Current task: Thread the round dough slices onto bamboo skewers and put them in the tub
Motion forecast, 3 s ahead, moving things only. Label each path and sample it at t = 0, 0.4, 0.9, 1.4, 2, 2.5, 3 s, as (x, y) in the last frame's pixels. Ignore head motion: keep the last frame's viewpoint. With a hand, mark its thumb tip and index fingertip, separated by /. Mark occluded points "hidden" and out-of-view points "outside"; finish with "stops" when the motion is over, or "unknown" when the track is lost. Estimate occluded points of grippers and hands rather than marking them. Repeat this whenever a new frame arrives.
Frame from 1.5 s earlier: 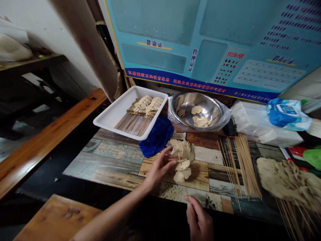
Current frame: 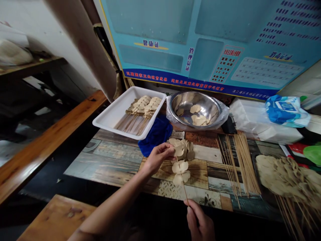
round dough slice: (177, 150) (179, 153) (179, 154) (180, 154) (175, 158) (179, 160) hidden
left hand: (175, 150)/(173, 150) (177, 155)/(177, 154) (176, 156)/(174, 152) (177, 157)/(177, 151) (180, 162)/(180, 155) (182, 164)/(182, 163) (184, 172)/(185, 164)

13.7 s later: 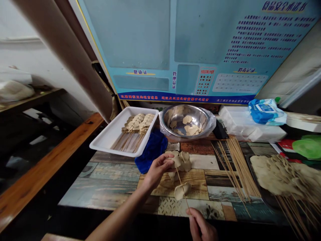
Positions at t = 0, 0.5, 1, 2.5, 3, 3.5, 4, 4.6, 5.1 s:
bamboo skewer with dough slices: hidden hidden hidden (184, 182) (183, 183) (184, 181) (183, 181) (187, 188) (189, 187)
round dough slice: (175, 161) (177, 163) (177, 166) (182, 177) (182, 177) (182, 176) (182, 176) (186, 186) (189, 188)
round dough slice: hidden hidden hidden (176, 159) (182, 163) (181, 164) (180, 166) (183, 176) (187, 178)
left hand: (174, 161)/(173, 158) (176, 164)/(175, 160) (176, 165)/(176, 162) (173, 155)/(171, 154) (177, 161)/(176, 156) (178, 164)/(177, 159) (180, 169)/(179, 163) (184, 176)/(186, 175) (172, 169)/(171, 169)

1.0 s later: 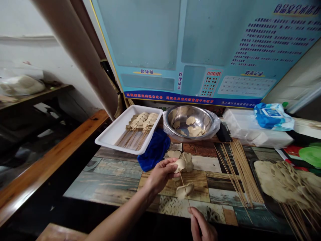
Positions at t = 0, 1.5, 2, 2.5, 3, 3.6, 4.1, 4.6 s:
bamboo skewer with dough slices: hidden (186, 183) (185, 183) (186, 182) (185, 181) (188, 188) (190, 188) (183, 191)
round dough slice: (180, 165) (184, 177) (183, 178) (184, 176) (184, 177) (188, 187) (190, 188) (183, 192)
round dough slice: hidden (179, 159) (184, 163) (183, 164) (182, 166) (185, 177) (188, 178) (180, 181)
left hand: (179, 165)/(178, 161) (176, 154)/(174, 154) (179, 160)/(179, 156) (180, 164)/(180, 159) (182, 169)/(182, 163) (186, 176)/(188, 176) (174, 169)/(173, 169) (174, 162)/(175, 162)

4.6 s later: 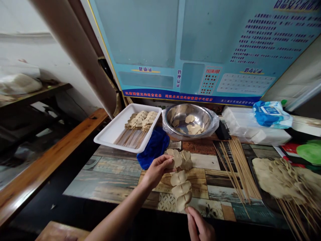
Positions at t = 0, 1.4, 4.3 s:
bamboo skewer with dough slices: (182, 188) (183, 186) (129, 123)
left hand: (173, 160)/(174, 160) (178, 170)/(178, 163) (129, 119)/(130, 118)
right hand: (190, 219)/(184, 209) (192, 217)/(186, 206) (222, 207)/(215, 201)

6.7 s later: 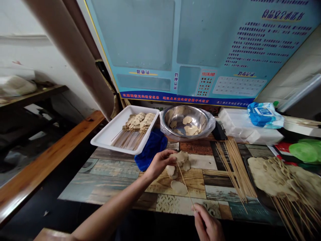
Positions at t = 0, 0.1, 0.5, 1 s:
left hand: (177, 158)/(177, 155) (176, 158)/(176, 155) (178, 162)/(178, 158) (182, 167)/(180, 157)

